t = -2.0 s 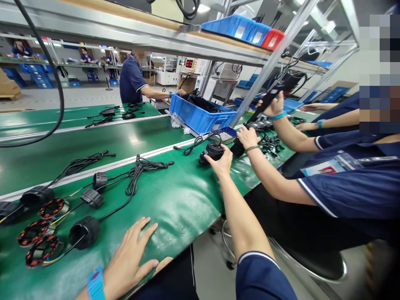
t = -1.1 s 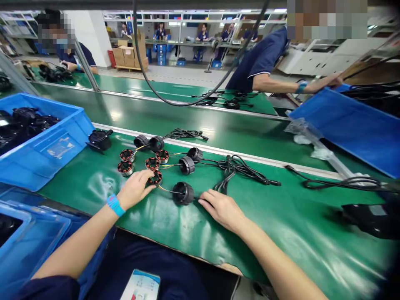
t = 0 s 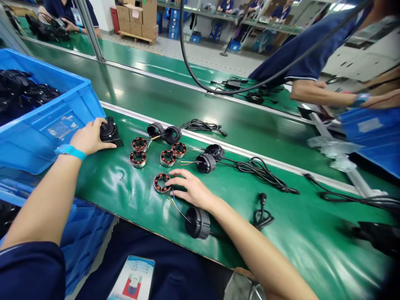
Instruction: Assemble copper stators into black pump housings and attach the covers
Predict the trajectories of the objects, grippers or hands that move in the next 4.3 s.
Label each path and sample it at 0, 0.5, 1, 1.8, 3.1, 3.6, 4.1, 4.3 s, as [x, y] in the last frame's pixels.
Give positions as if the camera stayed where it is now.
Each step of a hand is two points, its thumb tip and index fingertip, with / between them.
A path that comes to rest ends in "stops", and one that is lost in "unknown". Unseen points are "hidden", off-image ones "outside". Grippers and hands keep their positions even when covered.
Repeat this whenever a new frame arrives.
copper-wound stator: [162, 182] [193, 210] [201, 211] [210, 229] [200, 204] [194, 198] [188, 218] [189, 220]
black pump cover with cord: [198, 223] [196, 244] [195, 256] [197, 260] [191, 246] [195, 240] [246, 222] [226, 189]
black pump housing: [109, 132] [150, 187] [181, 204] [194, 212] [203, 213] [200, 206] [190, 222] [192, 225]
left hand: [117, 145]/[103, 123] [128, 177]/[149, 187] [176, 194]/[190, 215] [165, 191]/[178, 195] [202, 222]/[201, 192] [199, 211]/[199, 209] [197, 232]/[189, 227] [199, 241]/[189, 223]
right hand: [172, 193]/[166, 186] [192, 227]/[200, 213] [196, 228]/[202, 199] [192, 234]/[217, 218] [192, 218]/[210, 193] [199, 275]/[174, 245] [229, 238]/[257, 195] [209, 205]/[226, 167]

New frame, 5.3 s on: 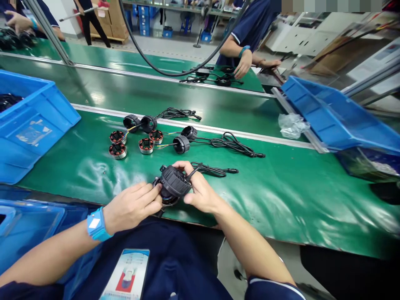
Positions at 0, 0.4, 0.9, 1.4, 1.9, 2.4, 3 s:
black pump cover with cord: [174, 182] [182, 188] [210, 188] [207, 202] [226, 190] [344, 169] [364, 163]
black pump housing: [164, 194] [180, 194] [221, 191] [214, 205] [232, 195] [345, 176] [362, 172]
left hand: [154, 201]/[159, 199] [151, 195]/[153, 184] [176, 195]/[183, 167] [176, 194]/[171, 173] [184, 192]/[179, 170] [310, 179]/[323, 157] [324, 174]/[344, 151]
right hand: [176, 202]/[172, 168] [175, 210]/[160, 169] [181, 217]/[174, 169] [198, 168]/[196, 159] [218, 184]/[211, 183] [329, 185]/[330, 183] [359, 187]/[353, 186]

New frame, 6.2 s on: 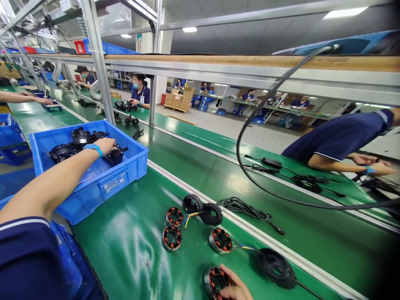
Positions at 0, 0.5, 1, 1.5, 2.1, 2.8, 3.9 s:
black pump housing: [113, 155] [192, 204] [217, 265] outside outside outside outside
left hand: [120, 145]/[113, 146] [183, 168]/[166, 173] unknown

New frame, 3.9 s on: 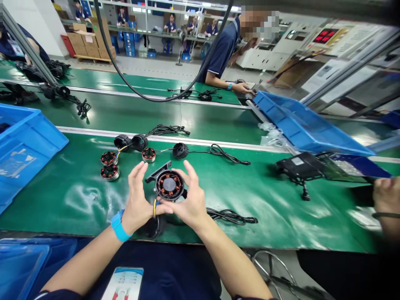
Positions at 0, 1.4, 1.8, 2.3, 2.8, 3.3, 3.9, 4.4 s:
copper-wound stator: [169, 184] [158, 199] [156, 199] [157, 195] [158, 201] hidden hidden hidden
black pump cover with cord: [154, 225] [189, 170] [171, 172] [166, 173] [162, 182] [160, 188] [161, 196] [168, 200]
black pump housing: [168, 184] [158, 200] [157, 202] [157, 201] [158, 208] [156, 207] [166, 198] [168, 202]
left hand: [172, 205]/[146, 164] [164, 207]/[154, 204] [164, 214]/[153, 204] [159, 209]/[153, 205] [153, 212]/[151, 205] [144, 208]/[150, 201] [168, 206]/[166, 176] [173, 208]/[173, 186]
right hand: [159, 196]/[185, 161] [173, 178]/[190, 156] [164, 185]/[164, 155] [162, 188]/[155, 160] [163, 197]/[150, 172] [165, 203]/[153, 174] [168, 225]/[161, 173] [176, 216]/[176, 170]

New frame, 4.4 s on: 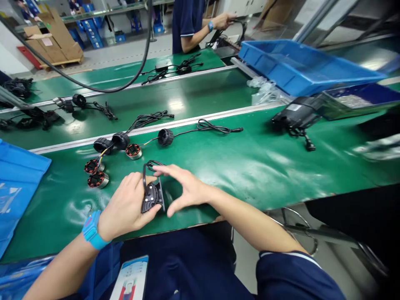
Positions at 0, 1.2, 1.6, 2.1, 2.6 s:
black pump cover with cord: [150, 197] [280, 138] [288, 135] [288, 129] [288, 129]
black pump housing: [157, 196] [283, 147] [288, 144] [276, 137] [276, 137]
left hand: [158, 203]/[153, 181] [281, 152]/[284, 127] [285, 150]/[294, 125] [266, 181]/[281, 152] [138, 167]/[133, 155]
right hand: [163, 210]/[154, 163] [289, 163]/[293, 152] [303, 164]/[307, 156] [308, 172]/[324, 165] [158, 150]/[151, 138]

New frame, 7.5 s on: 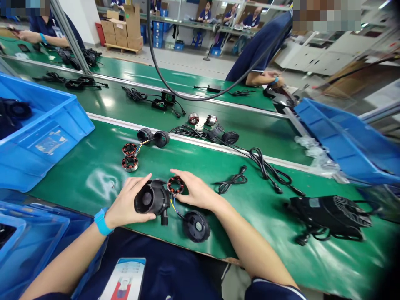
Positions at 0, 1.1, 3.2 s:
black pump housing: [152, 198] [164, 183] hidden
copper-wound stator: [211, 121] [211, 121] [249, 122]
left hand: [153, 214]/[151, 175] [178, 199]/[156, 160] unknown
right hand: [178, 195]/[171, 173] [163, 203]/[167, 177] [245, 117]/[249, 123]

